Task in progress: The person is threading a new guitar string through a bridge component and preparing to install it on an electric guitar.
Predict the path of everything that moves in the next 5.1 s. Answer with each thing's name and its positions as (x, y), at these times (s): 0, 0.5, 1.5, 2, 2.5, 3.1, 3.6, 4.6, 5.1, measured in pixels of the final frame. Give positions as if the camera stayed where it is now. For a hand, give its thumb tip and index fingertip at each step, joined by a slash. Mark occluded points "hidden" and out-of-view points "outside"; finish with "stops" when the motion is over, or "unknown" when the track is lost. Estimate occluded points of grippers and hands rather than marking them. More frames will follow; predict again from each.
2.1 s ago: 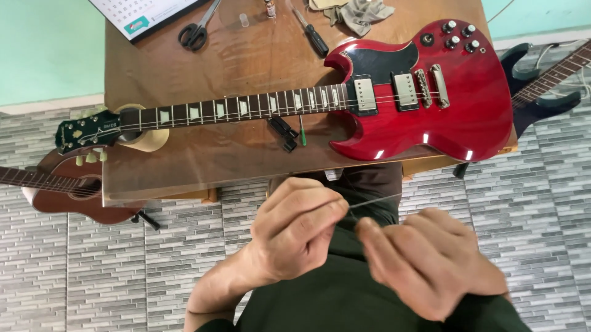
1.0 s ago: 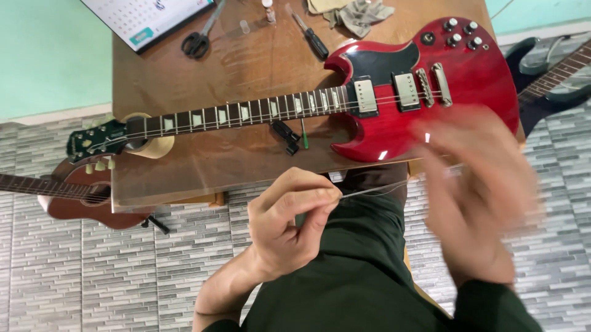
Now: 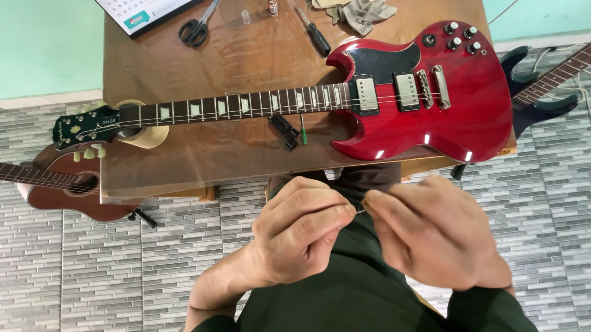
thin metal guitar string: (360, 210) (376, 203) (366, 212) (368, 221) (373, 198) (367, 193) (371, 218) (376, 194) (368, 186)
left hand: (340, 209)/(351, 212) (340, 204)/(346, 209) (341, 212)/(347, 218) (343, 222)/(352, 223) (339, 200)/(339, 205) (332, 198)/(336, 200) (347, 222)/(357, 219) (342, 199)/(343, 201) (336, 198)/(338, 194)
right hand: (372, 211)/(372, 198) (348, 210)/(346, 215) (371, 222)/(372, 217) (357, 209)/(364, 206) (349, 185)/(338, 185) (349, 220)/(355, 210) (384, 221)/(382, 226) (357, 183)/(345, 185) (349, 208)/(354, 199)

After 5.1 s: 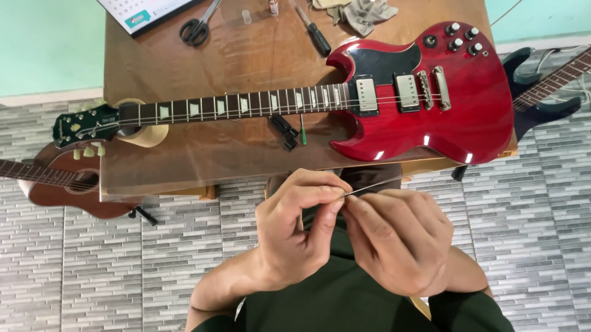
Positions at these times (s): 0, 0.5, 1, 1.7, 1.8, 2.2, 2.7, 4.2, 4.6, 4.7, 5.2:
thin metal guitar string: (368, 187) (358, 206) (358, 206) (363, 188) (371, 179) (376, 188) (373, 180) (370, 210) (377, 223) (380, 228) (387, 237)
left hand: (335, 199)/(337, 194) (336, 211)/(344, 205) (340, 218)/(349, 212) (335, 192)/(334, 195) (333, 190)/(333, 192) (340, 202)/(339, 202) (343, 201)/(338, 200) (349, 217)/(338, 216) (350, 240)/(350, 236) (356, 251)/(360, 245) (369, 255)/(369, 248)
right hand: (348, 209)/(353, 200) (380, 204)/(377, 214) (368, 199)/(373, 196) (347, 170)/(337, 177) (400, 132)/(395, 116) (357, 204)/(362, 180) (367, 206)/(355, 184) (355, 220)/(358, 214) (367, 233)/(377, 240) (370, 229)/(385, 241) (374, 239)/(375, 238)

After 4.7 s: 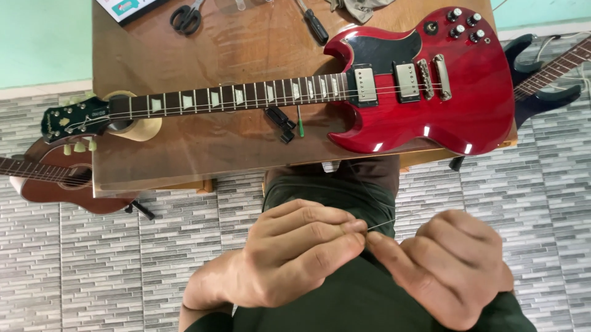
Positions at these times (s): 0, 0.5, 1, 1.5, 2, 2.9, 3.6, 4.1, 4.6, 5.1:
thin metal guitar string: (379, 225) (386, 234) (363, 192) (367, 187) (358, 195) (365, 215) (368, 227) (390, 247) (383, 243) (387, 249)
left hand: (354, 250)/(358, 243) (367, 253)/(367, 246) (344, 196)/(336, 198) (337, 204)/(330, 196) (339, 205)/(335, 190) (356, 213)/(347, 222) (356, 221)/(344, 249) (361, 256)/(325, 281) (353, 272)/(329, 294) (340, 271)/(329, 283)
right hand: (368, 225)/(383, 238) (372, 236)/(373, 235) (362, 227)/(375, 210) (341, 194)/(353, 200) (349, 200)/(359, 194) (378, 219)/(370, 212) (392, 244)/(378, 223) (370, 246)/(369, 253) (507, 293)/(499, 296) (380, 214)/(394, 223)

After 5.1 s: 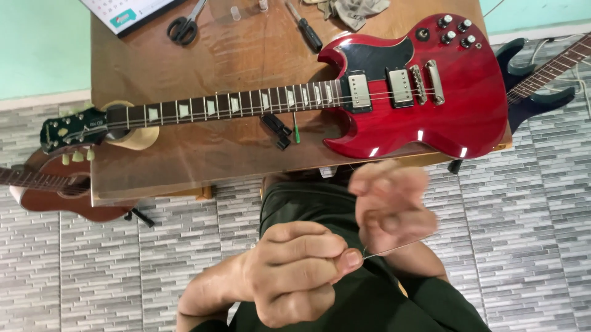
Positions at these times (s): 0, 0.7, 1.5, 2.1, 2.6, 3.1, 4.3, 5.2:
thin metal guitar string: (380, 253) (357, 240) (370, 250) (365, 227) (368, 205) (375, 221) (379, 249) (354, 204)
left hand: (334, 275)/(323, 288) (330, 272)/(317, 287) (350, 267)/(317, 291) (339, 226)/(309, 246) (340, 218)/(295, 240) (346, 227)/(306, 251) (350, 248)/(308, 267) (326, 216)/(290, 243)
right hand: (374, 217)/(388, 226) (356, 239)/(340, 231) (377, 251)/(387, 257) (368, 217)/(348, 199) (351, 213)/(374, 188) (361, 217)/(366, 211) (355, 253)/(349, 256) (338, 222)/(341, 211)

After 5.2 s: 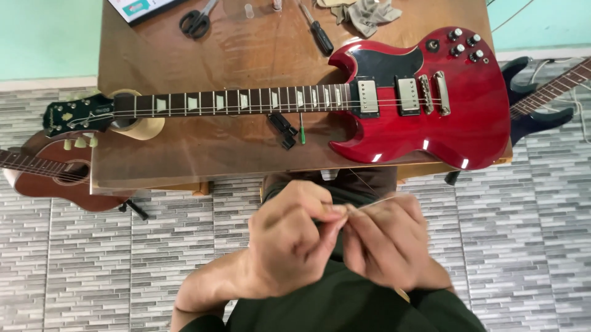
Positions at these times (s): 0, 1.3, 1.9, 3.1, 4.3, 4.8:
thin metal guitar string: (368, 206) (369, 223) (362, 222) (358, 216) (372, 233) (370, 231)
left hand: (340, 216)/(304, 241) (345, 225)/(300, 253) (335, 225)/(317, 242) (339, 222)/(289, 245) (352, 236)/(298, 255) (346, 237)/(301, 251)
right hand: (349, 224)/(352, 212) (365, 266)/(377, 253) (347, 232)/(348, 222) (406, 168)/(394, 156) (365, 239)/(358, 223) (368, 231)/(361, 224)

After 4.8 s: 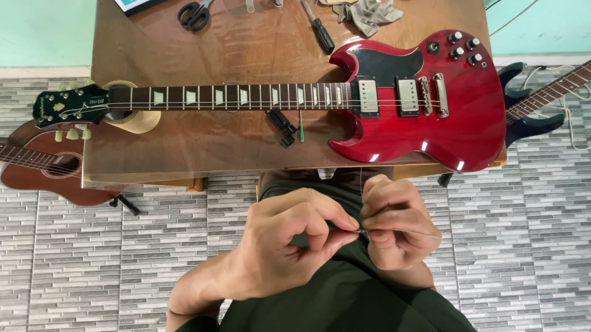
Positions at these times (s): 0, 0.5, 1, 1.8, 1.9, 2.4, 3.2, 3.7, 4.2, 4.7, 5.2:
thin metal guitar string: (379, 231) (369, 206) (368, 239) (375, 240) (383, 240) (379, 241) (370, 233) (363, 268) (357, 243) (367, 240) (374, 240)
left hand: (354, 235)/(309, 248) (349, 221)/(312, 245) (360, 241)/(327, 261) (347, 266)/(319, 281) (348, 269)/(336, 273) (349, 257)/(334, 262) (348, 245)/(330, 253) (349, 270)/(336, 277) (340, 274)/(321, 280) (320, 282)/(339, 265) (332, 260)/(334, 261)
right hand: (375, 231)/(367, 223) (356, 235)/(355, 224) (372, 232)/(371, 225) (411, 264)/(404, 258) (380, 253)/(384, 235) (369, 233)/(378, 198) (355, 255)/(355, 251) (379, 268)/(379, 261) (346, 238)/(360, 250) (374, 261)/(375, 249) (366, 243)/(363, 236)

